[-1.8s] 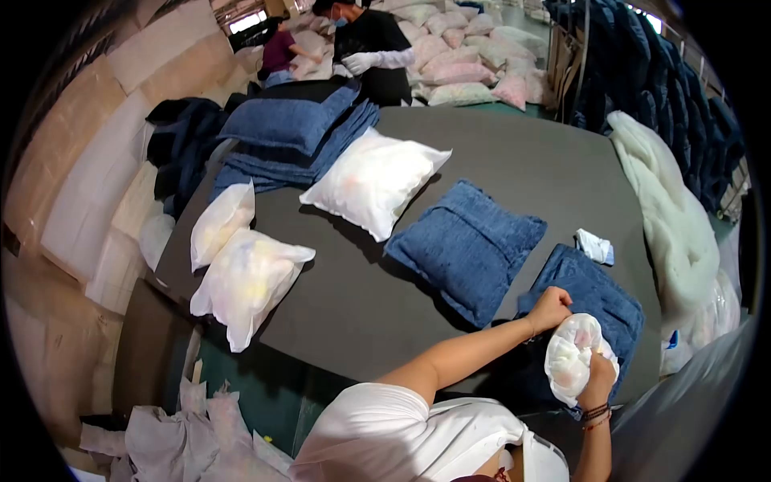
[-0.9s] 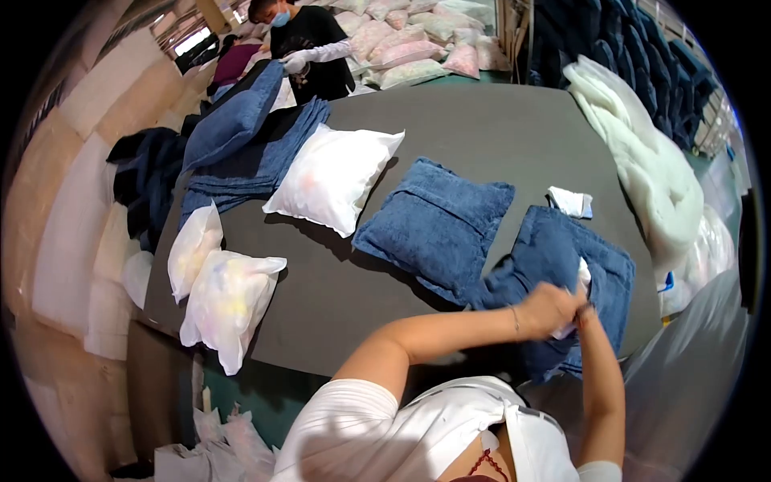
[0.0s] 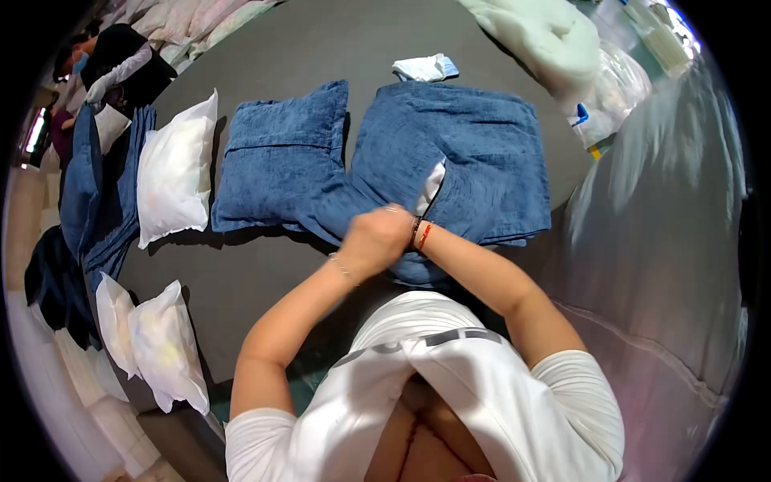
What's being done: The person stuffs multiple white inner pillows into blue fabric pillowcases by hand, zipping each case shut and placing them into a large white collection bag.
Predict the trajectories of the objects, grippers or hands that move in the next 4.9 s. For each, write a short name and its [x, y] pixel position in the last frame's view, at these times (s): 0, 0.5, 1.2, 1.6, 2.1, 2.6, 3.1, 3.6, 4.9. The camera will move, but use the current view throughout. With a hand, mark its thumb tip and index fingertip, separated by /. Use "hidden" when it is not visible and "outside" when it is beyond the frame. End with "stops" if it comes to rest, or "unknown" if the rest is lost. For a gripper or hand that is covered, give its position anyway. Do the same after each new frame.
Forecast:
white inner pillow: [430, 190] [408, 178] [430, 179] [440, 179] [463, 178] hidden hidden hidden hidden
blue fabric pillowcase: [392, 205] [390, 207] [403, 200] [412, 199] [412, 213] [396, 232] [409, 242] [401, 229] [394, 238]
left hand: [406, 224]/[399, 223] [359, 170]/[358, 152] [357, 193]/[344, 189] [352, 180]/[371, 191] [343, 176]/[347, 201] [315, 204]/[300, 194] [432, 190]/[442, 185] [443, 174]/[438, 179] [440, 182]/[435, 185]
right hand: [359, 228]/[351, 228] [403, 222]/[421, 218] [373, 187]/[385, 188] [370, 220]/[378, 207] [403, 203]/[406, 201] [447, 179]/[451, 177] [435, 210]/[436, 206] [458, 185]/[463, 186] [449, 200]/[451, 200]

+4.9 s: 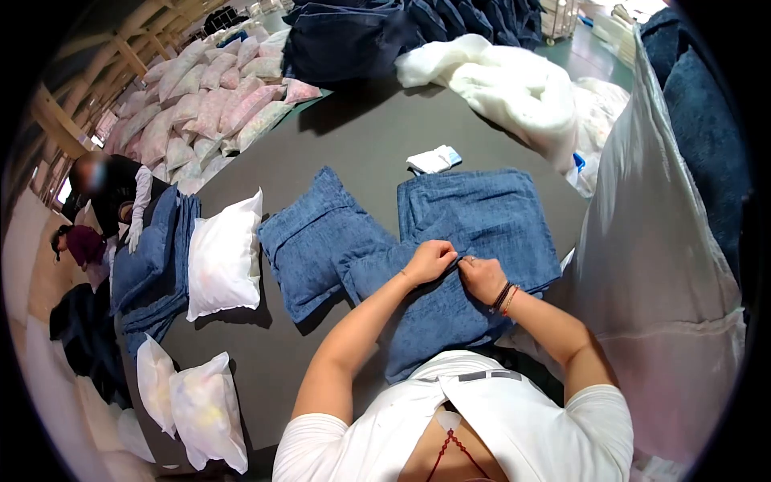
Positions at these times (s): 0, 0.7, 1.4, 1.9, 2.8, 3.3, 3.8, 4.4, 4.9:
blue fabric pillowcase: [422, 301] [424, 295] [369, 299] [363, 316] [337, 315] stops
white inner pillow: [225, 258] [225, 258] [225, 258] [222, 258] [488, 244] [490, 250] [488, 247] [536, 208] [511, 254]
blue fabric pillowcase: [484, 229] [484, 229] [484, 229] [484, 229] [484, 229] [484, 229] [484, 229] [458, 238] [468, 211]
left hand: [455, 255]/[452, 259] [371, 301]/[356, 300] [387, 313]/[374, 283] [232, 281]/[239, 291] [504, 300]/[512, 285] [486, 240]/[487, 219] [476, 256]/[461, 230] [471, 243]/[475, 234] [483, 197]/[470, 198]
right hand: [464, 269]/[466, 269] [467, 269]/[476, 256] [401, 295]/[402, 285] [401, 333]/[405, 310] [541, 252]/[555, 235] [499, 244]/[509, 223] [505, 227]/[512, 193] [542, 203]/[551, 179] [487, 242]/[472, 228]

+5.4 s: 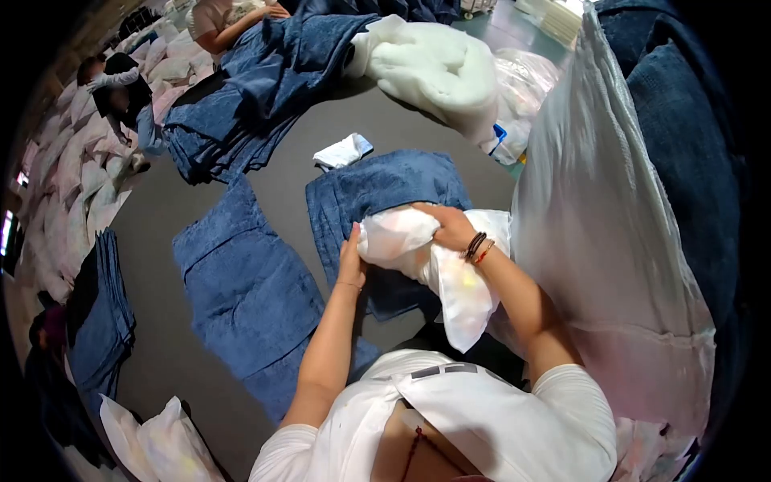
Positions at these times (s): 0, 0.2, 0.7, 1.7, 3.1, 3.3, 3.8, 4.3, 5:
white inner pillow: [440, 255] [438, 264] [431, 258] [383, 302] [396, 321] [378, 298] [406, 270] [419, 277] [395, 249]
blue fabric pillowcase: [388, 214] [374, 230] [357, 240] [341, 231] [385, 236] [405, 258] [406, 292] [394, 267] [366, 232]
left hand: [358, 227]/[353, 229] [382, 257]/[386, 258] [391, 283]/[381, 298] [389, 234]/[386, 232] [364, 342]/[340, 320] [337, 278]/[301, 248] [332, 280]/[314, 259] [362, 236]/[357, 230] [352, 238]/[345, 234]
right hand: [433, 226]/[415, 201] [442, 226]/[429, 201] [361, 248]/[353, 233] [388, 247]/[397, 250] [447, 295]/[443, 266] [408, 326]/[392, 301] [405, 261]/[419, 230] [417, 283]/[422, 277] [380, 263]/[379, 240]

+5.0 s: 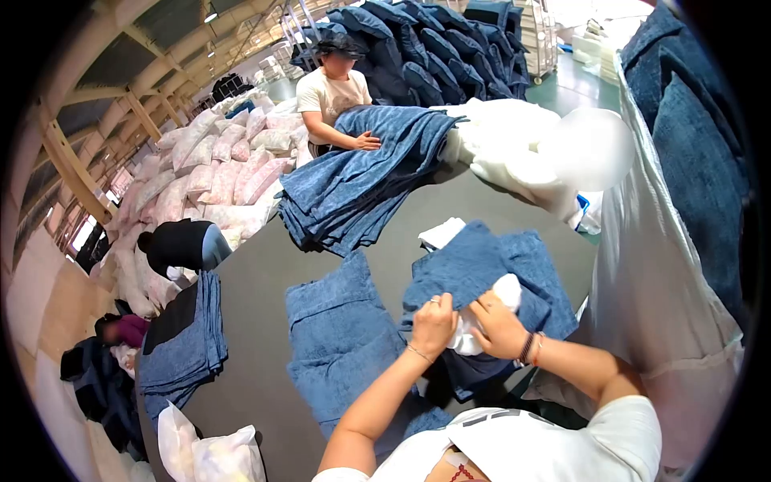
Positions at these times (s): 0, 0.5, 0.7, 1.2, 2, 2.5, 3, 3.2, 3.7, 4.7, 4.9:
white inner pillow: [485, 313] [494, 330] [487, 325] [491, 342] [477, 324] [467, 295] [466, 327] [477, 320] [468, 308] hidden hidden
blue fabric pillowcase: [464, 301] [483, 345] [478, 345] [471, 352] [465, 337] [447, 350] [458, 342] [459, 345] [468, 346] [504, 355] [505, 358]
left hand: [452, 308]/[447, 304] [469, 315]/[467, 311] [473, 308]/[465, 311] [478, 324]/[474, 326] [444, 357]/[431, 355] [418, 344]/[416, 336] [426, 350]/[422, 346] [431, 345]/[430, 342] [412, 334]/[428, 336] [497, 324]/[516, 308] [519, 309]/[528, 302]
right hand: [474, 328]/[474, 308] [497, 324]/[494, 309] [489, 325]/[478, 313] [482, 325]/[485, 322] [460, 341]/[457, 328] [434, 324]/[440, 319] [453, 346]/[453, 339] [439, 361]/[442, 354] [425, 347]/[426, 345] [523, 329]/[528, 317] [522, 332]/[528, 317]

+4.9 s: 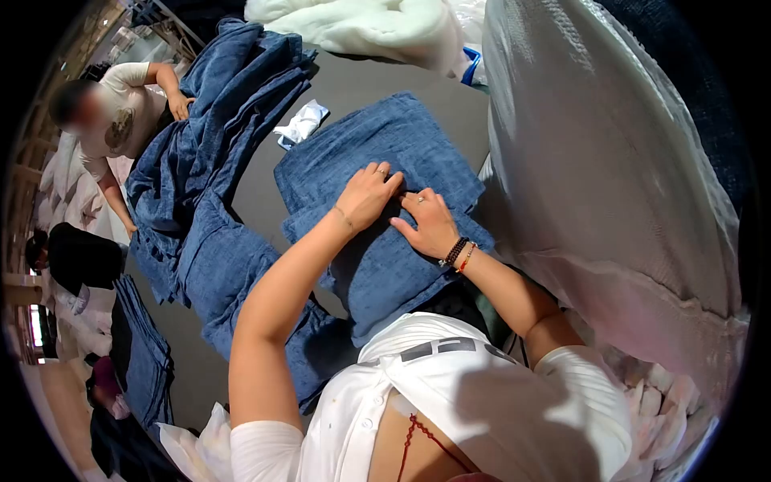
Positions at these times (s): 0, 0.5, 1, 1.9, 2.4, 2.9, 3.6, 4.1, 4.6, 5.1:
blue fabric pillowcase: [277, 333] [277, 333] [277, 333] [277, 333] [277, 333] [277, 333] [269, 376] [253, 388] stops
blue fabric pillowcase: [385, 253] [384, 250] [384, 249] [382, 247] [381, 248] [377, 250] [322, 281] [295, 300] [269, 299] [269, 299]
white inner pillow with yellow patches: [213, 446] [213, 446] [213, 446] [213, 446] [213, 446] [213, 446] [213, 446] [224, 460] [136, 321] [352, 206]
left hand: [386, 188]/[396, 178] [405, 187]/[395, 194] [404, 184]/[395, 191] [407, 185]/[400, 188] [406, 186]/[399, 188] [332, 277]/[331, 272] [236, 316]/[221, 312] [250, 458]/outside [179, 377]/[172, 374] [377, 194]/[369, 165]
right hand: [396, 218]/[400, 197] [391, 217]/[398, 203] [384, 208]/[394, 204] [409, 204]/[410, 200] [406, 211]/[408, 206] [414, 201]/[413, 201] [295, 251]/[314, 240] [324, 334]/[286, 293] [242, 259]/[246, 213] [385, 188]/[380, 151]

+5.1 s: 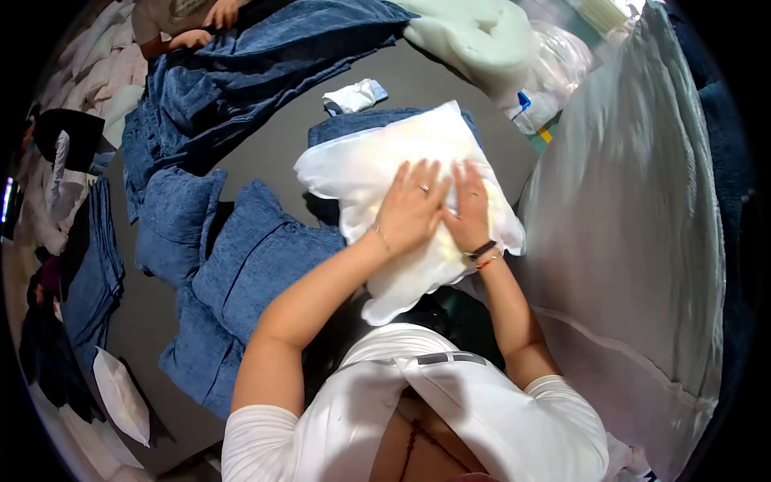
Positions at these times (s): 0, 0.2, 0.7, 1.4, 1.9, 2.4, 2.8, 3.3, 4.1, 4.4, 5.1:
white inner pillow with yellow patches: [410, 207] [412, 229] [408, 222] [421, 200] [484, 173] [429, 229] [441, 241] [448, 238] [435, 248] [425, 205] [424, 240]
blue fabric pillowcase: [373, 127] [373, 127] [373, 127] [373, 127] [383, 182] [393, 155] [397, 155] [387, 165] [344, 198] [337, 186] [343, 193]
left hand: [442, 207]/[447, 176] [423, 246]/[421, 225] [413, 249]/[416, 218] [429, 230]/[430, 212] [390, 186]/[393, 177] [390, 139]/[392, 139] [408, 145]/[397, 146] [376, 168]/[349, 154] [393, 250]/[381, 258] [369, 270]/[358, 282] [384, 186]/[387, 171]
right hand: [441, 201]/[455, 166] [435, 250]/[429, 235] [422, 213]/[427, 189] [415, 198]/[455, 136] [508, 159]/[539, 126] [431, 223]/[408, 184] [422, 228]/[398, 195] [441, 188]/[440, 160] [393, 241]/[392, 220] [334, 180]/[334, 170] [424, 187]/[433, 191]

